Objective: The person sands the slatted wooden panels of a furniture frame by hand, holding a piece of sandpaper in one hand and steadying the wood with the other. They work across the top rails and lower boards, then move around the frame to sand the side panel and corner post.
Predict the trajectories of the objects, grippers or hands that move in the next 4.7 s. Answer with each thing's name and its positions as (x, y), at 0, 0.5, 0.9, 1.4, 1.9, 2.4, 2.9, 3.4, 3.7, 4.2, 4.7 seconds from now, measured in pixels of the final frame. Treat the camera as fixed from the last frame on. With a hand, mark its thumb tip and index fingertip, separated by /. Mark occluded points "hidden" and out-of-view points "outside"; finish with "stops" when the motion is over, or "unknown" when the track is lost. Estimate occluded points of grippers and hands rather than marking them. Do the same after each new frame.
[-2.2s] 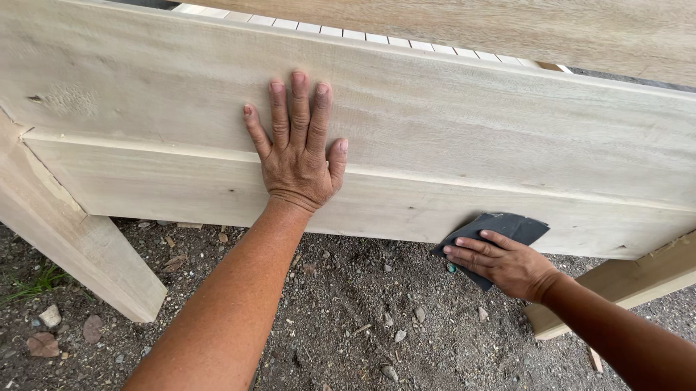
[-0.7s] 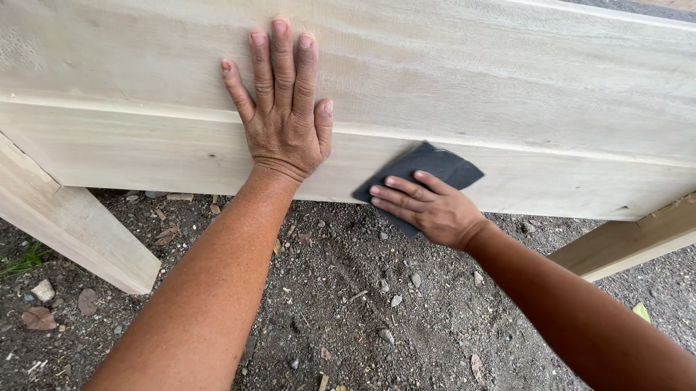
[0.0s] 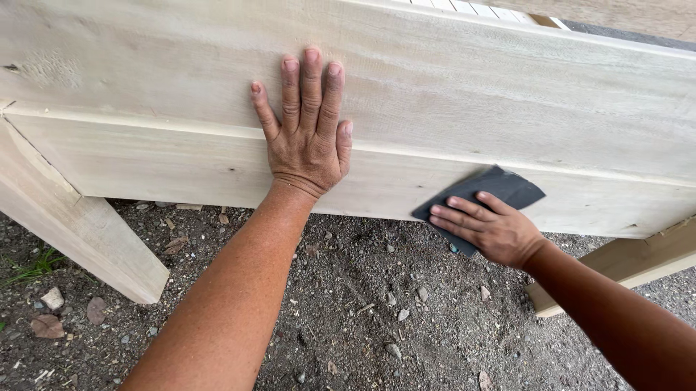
dark gray sandpaper sheet: (478, 202) (452, 209) (367, 205) (404, 213) (432, 215) (425, 216) (448, 219) (558, 225) (514, 219) (562, 231) (559, 236)
right hand: (456, 239)/(418, 218) (443, 254)/(405, 231) (363, 243)/(327, 224) (391, 248)/(358, 234) (419, 254)/(383, 235) (411, 250)/(376, 232) (436, 253)/(402, 237) (526, 221)/(558, 187) (512, 195)/(556, 193) (602, 214)/(595, 217) (612, 226)/(587, 215)

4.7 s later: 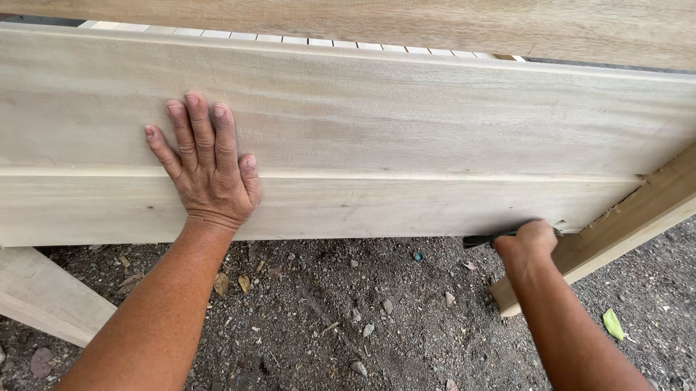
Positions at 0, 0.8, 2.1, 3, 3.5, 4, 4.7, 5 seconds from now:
dark gray sandpaper sheet: (500, 235) (362, 233) (183, 242) (37, 308) (49, 310) (59, 312) outside outside
left hand: (254, 138)/(224, 81) (268, 138)/(241, 80) (48, 179)/(36, 130) (44, 216)/(62, 171) (55, 238)/(67, 202) (51, 241)/(63, 207) outside outside
right hand: (544, 221)/(524, 212) (394, 215)/(370, 201) (201, 226)/(193, 211) (43, 263)/(43, 260) (40, 264)/(36, 262) (53, 272)/(48, 277) outside outside

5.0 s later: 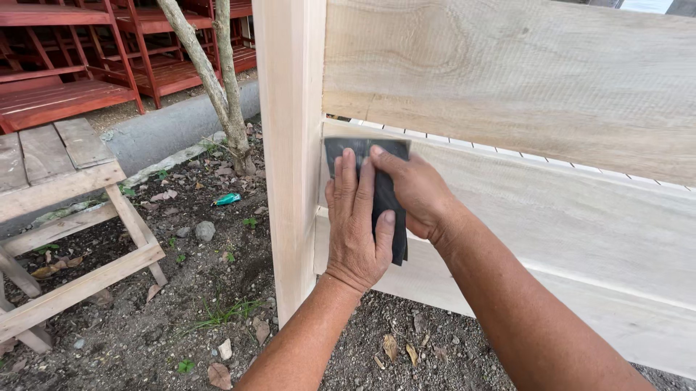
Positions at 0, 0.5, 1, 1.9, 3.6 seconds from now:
dark gray sandpaper sheet: (370, 193) (389, 95) (404, 86) (380, 105) outside
left hand: (392, 207)/(365, 157) (366, 122)/(344, 69) (392, 50)/(368, 16) (358, 51)/(379, 73) outside
right hand: (381, 145)/(364, 156) (396, 50)/(393, 49) (409, 34)/(394, 43) (404, 72)/(410, 59) outside

